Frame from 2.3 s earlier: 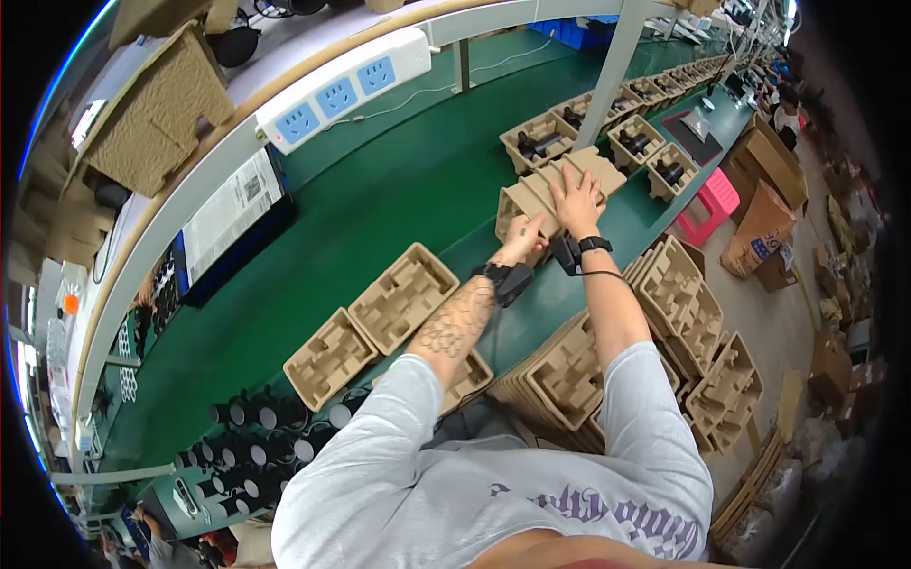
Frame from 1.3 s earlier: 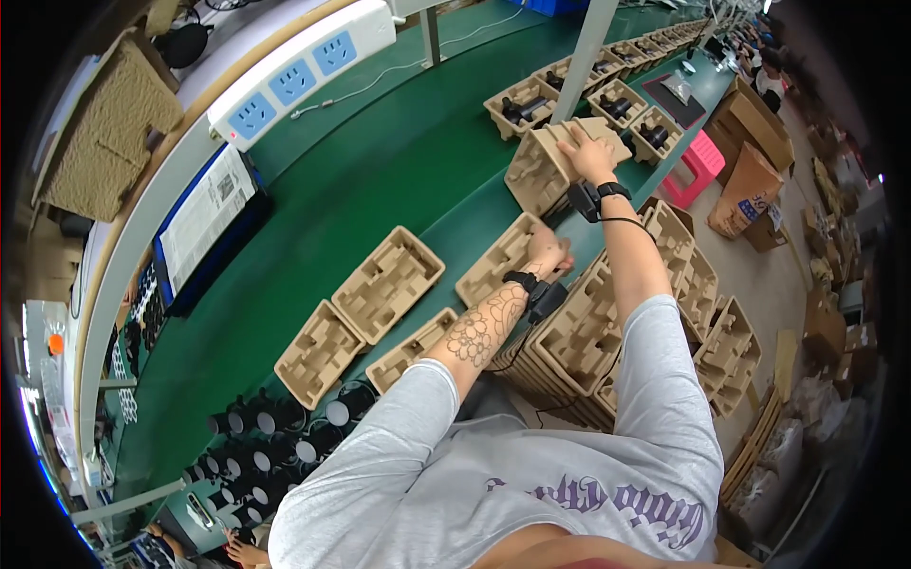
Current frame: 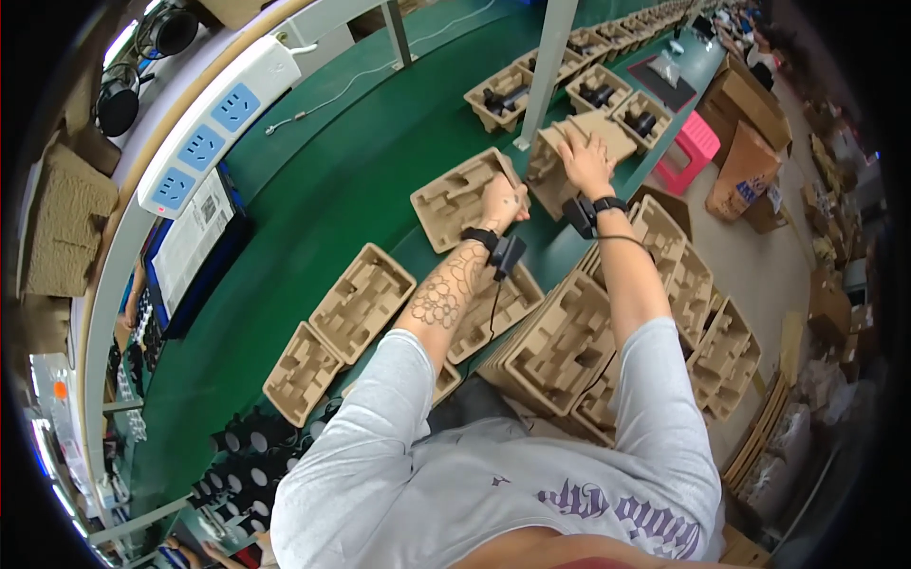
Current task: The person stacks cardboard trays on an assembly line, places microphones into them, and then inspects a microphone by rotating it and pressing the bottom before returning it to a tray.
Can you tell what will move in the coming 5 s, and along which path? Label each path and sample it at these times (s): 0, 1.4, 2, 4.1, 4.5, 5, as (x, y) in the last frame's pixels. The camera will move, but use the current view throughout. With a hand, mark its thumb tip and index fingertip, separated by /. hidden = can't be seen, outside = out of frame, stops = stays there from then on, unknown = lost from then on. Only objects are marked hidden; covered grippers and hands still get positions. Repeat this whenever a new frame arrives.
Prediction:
black microphone: hidden hidden hidden (411, 375) (404, 381) (383, 404)
black microphone: hidden hidden hidden hidden (455, 308) (480, 306)
left hand: (523, 185)/(521, 195) (624, 200)/(624, 195) (357, 467)/(340, 448) (412, 405)/(390, 373) (408, 411)/(382, 377) (392, 443)/(368, 409)
right hand: (559, 145)/(571, 129) (623, 143)/(621, 129) (476, 384)/(434, 334) unknown

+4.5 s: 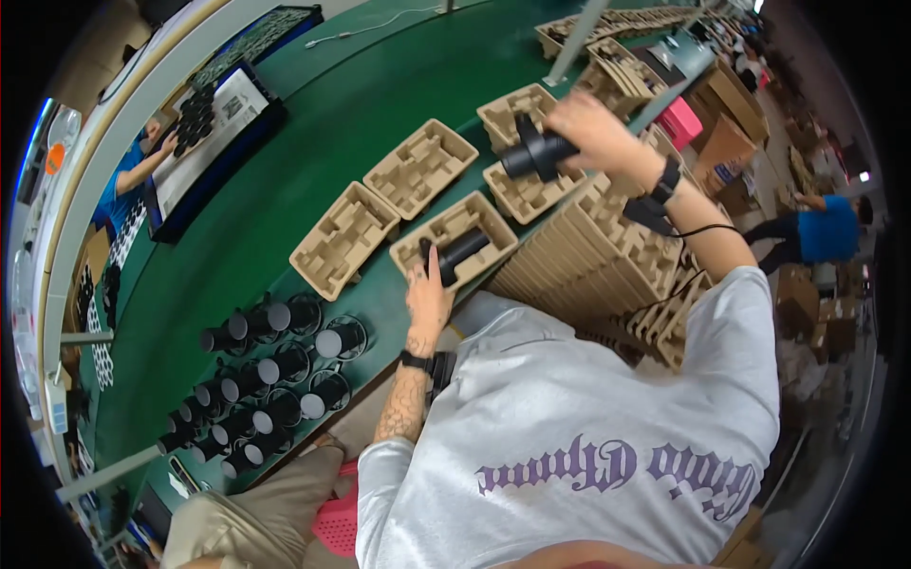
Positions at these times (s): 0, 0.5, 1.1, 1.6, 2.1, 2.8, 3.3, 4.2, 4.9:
black microphone: (454, 253) (442, 273) stops
black microphone: (538, 152) (526, 189) (540, 185) stops
black microphone: (340, 339) (340, 339) (332, 343) (331, 246) (338, 239) (336, 247) stops
black microphone: (295, 316) (295, 316) (295, 316) (295, 316) (295, 316) (265, 327) (403, 173) (424, 166) (421, 173)
black microphone: (325, 395) (325, 395) (325, 395) (325, 395) (325, 395) (325, 395) (319, 346) (316, 251) (469, 110)
left hand: (449, 293)/(432, 247) (440, 316)/(421, 273) (322, 359)/(308, 356) (341, 277)/(320, 261) (373, 265)/(337, 243) (257, 335)/(250, 341) (315, 363)/(294, 362) (303, 293)/(320, 276) (366, 235)/(388, 234)
right hand: (571, 157)/(552, 123) (551, 185)/(523, 164) (443, 255)/(418, 243) (365, 245)/(339, 223) (371, 252)/(357, 244) (387, 282)/(367, 259) (430, 168)/(409, 146) (402, 193)/(405, 171) (496, 110)/(486, 85)

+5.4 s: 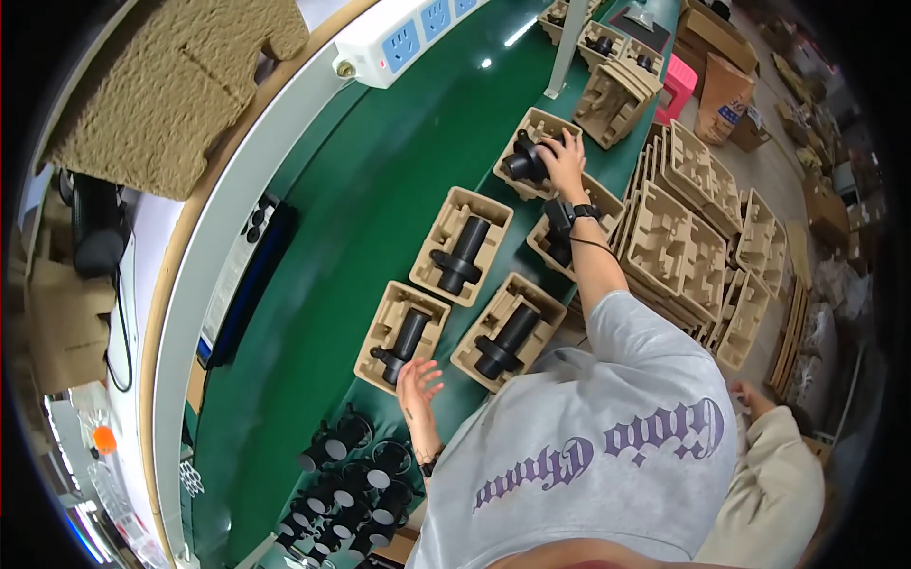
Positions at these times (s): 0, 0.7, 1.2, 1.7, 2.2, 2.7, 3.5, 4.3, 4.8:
molded cardboard tray: (401, 337) (404, 334) (404, 330) (401, 331) (385, 244) (394, 229) (437, 160) (481, 100) (500, 97)
molded cardboard tray: (461, 246) (461, 246) (467, 242) (463, 239) (444, 164) (454, 152) (486, 94) (519, 54) (534, 50)
molded cardboard tray: (537, 154) (537, 154) (515, 148) (507, 148) (502, 98) (509, 88) (531, 50) (546, 24) (552, 19)
black microphone: (400, 346) (398, 350) (401, 349) (401, 345) (377, 261) (390, 241) (435, 169) (480, 107) (495, 100)
black microphone: (461, 255) (461, 255) (468, 249) (466, 247) (446, 173) (456, 154) (484, 100) (517, 60) (529, 53)
black microphone: (528, 159) (539, 162) (518, 154) (510, 157) (502, 108) (507, 97) (528, 61) (547, 28) (552, 24)
left hand: (409, 364)/(419, 357) (412, 298)/(421, 310) (438, 276)/(435, 303) (449, 280)/(439, 306) (424, 200)/(417, 217) (439, 179)/(433, 194) (424, 197)/(431, 201) (482, 124)/(481, 128) (492, 116)/(495, 121)
right hand: (537, 151)/(542, 139) (517, 160)/(532, 143) (483, 182)/(490, 178) (487, 199)/(492, 191) (470, 131)/(476, 126) (486, 117)/(498, 107) (502, 257)/(491, 252) (559, 276)/(547, 273) (559, 271)/(546, 271)

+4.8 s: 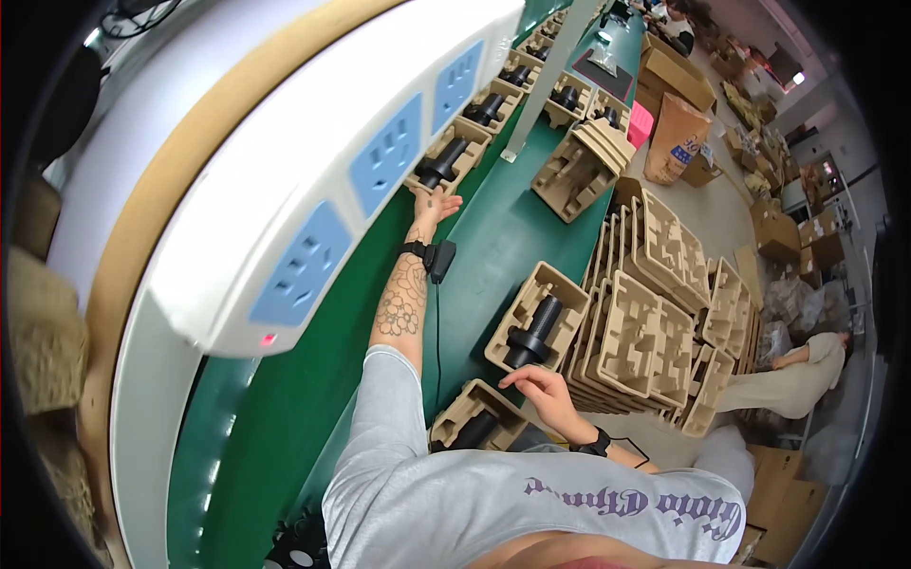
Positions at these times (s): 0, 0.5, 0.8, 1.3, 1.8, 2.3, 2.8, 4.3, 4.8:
molded cardboard tray: (477, 422) (477, 422) (459, 440) (371, 370) (346, 309) (367, 308) (372, 326) stops
molded cardboard tray: (538, 321) (543, 315) (530, 341) (418, 255) (406, 213) (432, 217) (434, 230) stops
molded cardboard tray: (518, 73) hidden hidden hidden hidden (543, 70) (543, 70) hidden hidden
molded cardboard tray: (574, 178) (574, 178) (574, 178) (574, 178) (574, 178) (574, 178) (572, 181) (381, 500) (344, 502)
molded cardboard tray: hidden hidden hidden hidden hidden hidden hidden (451, 411) (431, 413)
molded cardboard tray: hidden hidden hidden hidden hidden hidden hidden (473, 420) (452, 418)
black microphone: (474, 431) (474, 431) (461, 444) (374, 378) (349, 320) (368, 322) (373, 338) stops
black microphone: (534, 333) (540, 325) (527, 352) (418, 266) (404, 221) (430, 224) (434, 238) stops
black microphone: (443, 164) (468, 161) stops
left hand: (439, 185)/(443, 189) (419, 305)/(417, 304) (408, 455)/(390, 455) (370, 446)/(355, 430) (362, 453)/(359, 438) (376, 448)/(373, 433) (390, 434)/(391, 421) (389, 478)/(380, 475) (383, 437)/(381, 439)
right hand: (520, 381)/(506, 382) (510, 374)/(521, 353) (501, 395)/(497, 371) (402, 300)/(396, 289) (378, 257)/(376, 253) (390, 250)/(392, 243) (591, 134)/(592, 134) (515, 413)/(428, 408) (499, 413)/(417, 392)

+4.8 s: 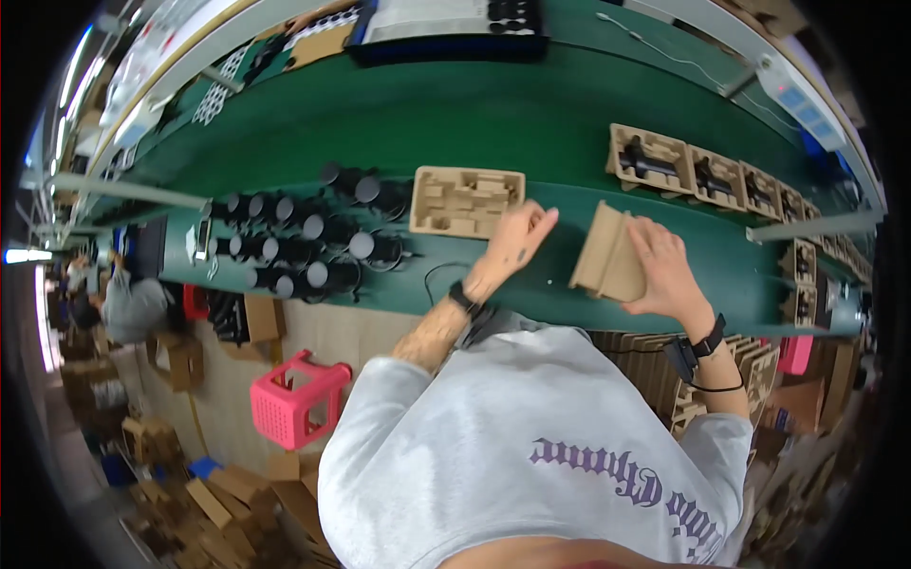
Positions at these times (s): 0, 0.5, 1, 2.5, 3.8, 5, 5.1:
molded cardboard tray: (596, 249) (581, 287) (494, 309) (468, 278) stops
molded cardboard tray: (623, 259) (631, 292) (609, 212) (588, 229) stops
black microphone: (374, 249) (374, 249) (374, 249) (438, 307) (428, 292) stops
black microphone: (332, 276) (332, 276) (332, 276) (332, 276) (343, 282) (468, 207) (468, 207)
black microphone: (296, 286) (296, 286) (296, 286) (296, 286) (303, 286) (335, 346) (338, 346)
black microphone: (263, 279) (263, 279) (263, 279) (263, 279) (263, 279) (329, 282) (334, 282)
left hand: (556, 216)/(545, 219) (602, 282)/(601, 288) (528, 319)/(516, 318) (404, 292)/(409, 279) (307, 269)/(298, 267) (321, 292)/(305, 273) (328, 291)/(314, 271)
right hand: (634, 300)/(639, 218) (642, 344)/(623, 245) (655, 263)/(670, 190) (475, 313)/(463, 280) (348, 285)/(318, 271) (499, 211)/(502, 215) (500, 216)/(503, 220)

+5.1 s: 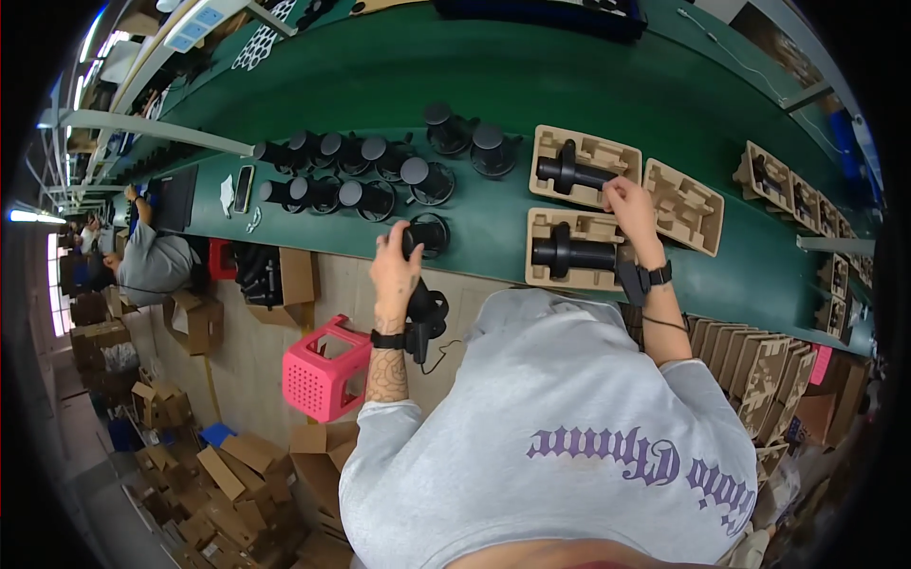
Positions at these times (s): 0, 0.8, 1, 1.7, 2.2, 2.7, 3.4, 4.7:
molded cardboard tray: (587, 168) (587, 168) (587, 168) (573, 174) (673, 214) (662, 217) (676, 227) (669, 138)
molded cardboard tray: (579, 250) (579, 250) (579, 250) (579, 250) (579, 250) (598, 236) (596, 167) (606, 101)
molded cardboard tray: (685, 208) (685, 208) (685, 208) (685, 208) (749, 250) (733, 278) (738, 281) (732, 167)
black microphone: (574, 252) (574, 252) (574, 252) (574, 252) (574, 252) (604, 225) (604, 159) (622, 104)
black microphone: (574, 171) (593, 170) (593, 170) (582, 173) (686, 205) (673, 209) (688, 220) (686, 139)
black microphone: (426, 309) (519, 257) (587, 232) (651, 211) (735, 258) (721, 288) (730, 288) (723, 168)
left hand: (414, 246)/(398, 222) (554, 231)/(569, 233) (599, 249)/(616, 254) (643, 185)/(619, 188) (702, 251)/(702, 247) (634, 264)/(609, 261) (633, 196)/(618, 191) (643, 120)/(629, 113)
right hand: (608, 183)/(608, 189) (569, 287)/(568, 211) (601, 281)/(607, 241) (672, 215)/(678, 194) (708, 230)/(720, 229) (700, 248)/(709, 255) (710, 257)/(719, 259) (708, 156)/(712, 157)

